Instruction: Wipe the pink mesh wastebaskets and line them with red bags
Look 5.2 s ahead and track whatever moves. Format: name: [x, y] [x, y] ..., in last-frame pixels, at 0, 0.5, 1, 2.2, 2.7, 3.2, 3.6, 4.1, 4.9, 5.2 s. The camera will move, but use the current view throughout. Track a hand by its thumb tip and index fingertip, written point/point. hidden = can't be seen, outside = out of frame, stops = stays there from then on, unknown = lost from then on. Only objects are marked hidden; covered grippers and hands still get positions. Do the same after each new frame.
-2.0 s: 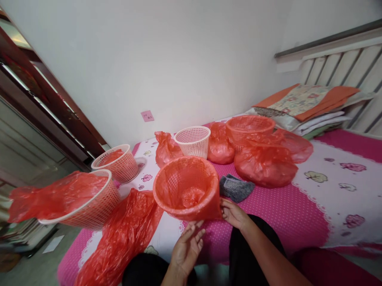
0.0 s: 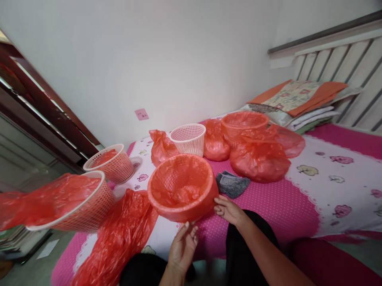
right hand: [214, 200]/[216, 198] [210, 216]/[212, 219] [212, 206]/[214, 205] [217, 194]/[218, 192] [213, 200]/[213, 196] [217, 193]/[217, 194] [211, 210]/[211, 206] [215, 201]/[217, 199] [215, 197]/[218, 195] [213, 200]/[215, 197]

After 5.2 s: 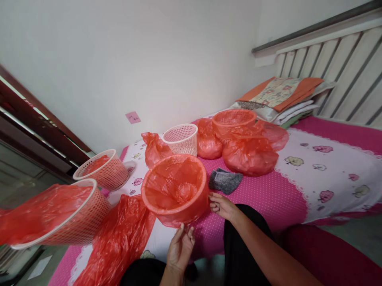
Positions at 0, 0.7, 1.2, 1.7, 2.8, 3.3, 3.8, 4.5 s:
left hand: [185, 226]/[182, 223] [179, 224]/[177, 222] [173, 223]/[171, 221] [191, 224]/[187, 223] [184, 227]/[181, 226] [172, 226]/[170, 224] [184, 226]/[181, 226] [177, 226]/[173, 225]
right hand: [208, 198]/[210, 195] [211, 193]/[213, 192] [212, 192]/[213, 188] [209, 198]/[211, 195] [210, 195]/[213, 194] [211, 192]/[213, 192] [208, 211]/[210, 207] [211, 194]/[214, 196]

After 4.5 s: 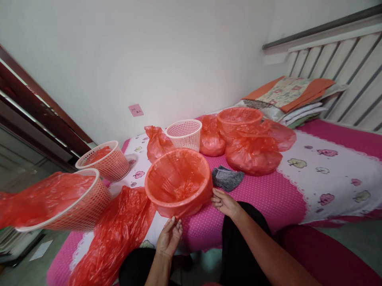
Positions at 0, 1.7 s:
left hand: [177, 219]/[174, 217] [155, 181]/[147, 173]
right hand: [212, 190]/[215, 192] [195, 160]/[193, 157]

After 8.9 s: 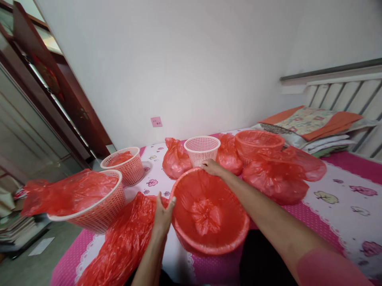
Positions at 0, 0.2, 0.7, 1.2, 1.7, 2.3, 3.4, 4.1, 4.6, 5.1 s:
pink mesh wastebasket lined with a red bag: [209, 211] [209, 212] [211, 221] [210, 225] [208, 225] [207, 223] [203, 216] [205, 213] [205, 209] [201, 204]
left hand: [169, 192]/[159, 186] [169, 177]/[167, 174] [191, 169]/[185, 177] [188, 173]/[181, 180] [184, 175]/[177, 183] [181, 175]/[175, 183] [175, 177]/[172, 185] unknown
right hand: [200, 165]/[207, 168] [199, 166]/[206, 169] [197, 169]/[204, 173] [219, 165]/[222, 172] [217, 166]/[221, 173] [220, 176]/[223, 181] [231, 181]/[230, 183] [235, 193]/[235, 193] [233, 189]/[234, 188] [250, 198]/[249, 202]

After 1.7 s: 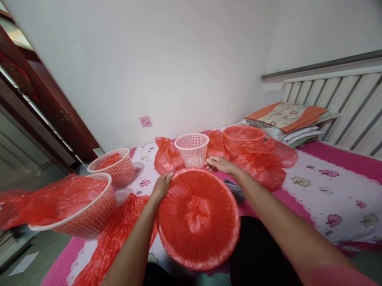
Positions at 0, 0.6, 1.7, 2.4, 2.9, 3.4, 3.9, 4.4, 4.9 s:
pink mesh wastebasket lined with a red bag: [198, 218] [197, 216] [194, 209] [195, 206] [195, 202] [191, 199] stops
left hand: [174, 173]/[168, 181] [171, 173]/[166, 181] [165, 176]/[163, 184] unknown
right hand: [204, 162]/[209, 168] [207, 170]/[212, 175] [218, 174]/[217, 176] [222, 185]/[222, 186] [220, 181]/[221, 181] [235, 189]/[235, 192] [219, 187]/[222, 191] [220, 186]/[222, 187] [218, 196]/[220, 199]

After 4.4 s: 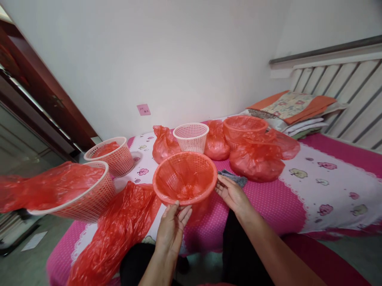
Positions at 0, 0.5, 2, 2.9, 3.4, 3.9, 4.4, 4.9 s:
pink mesh wastebasket lined with a red bag: [185, 184] [186, 186] [189, 188] [189, 188] [190, 190] [190, 194] stops
left hand: [180, 202]/[177, 202] [184, 203]/[179, 203] [152, 185]/[152, 185] [162, 174]/[162, 172] [160, 175]/[160, 175] [164, 168]/[164, 166] [162, 164]/[164, 167] [166, 166]/[169, 164]
right hand: [217, 176]/[219, 177] [213, 185]/[216, 188] [214, 189]/[217, 190] [215, 189]/[218, 191] [218, 191]/[222, 194] [222, 197]/[223, 199] [225, 198]/[226, 200] [224, 190]/[225, 191]

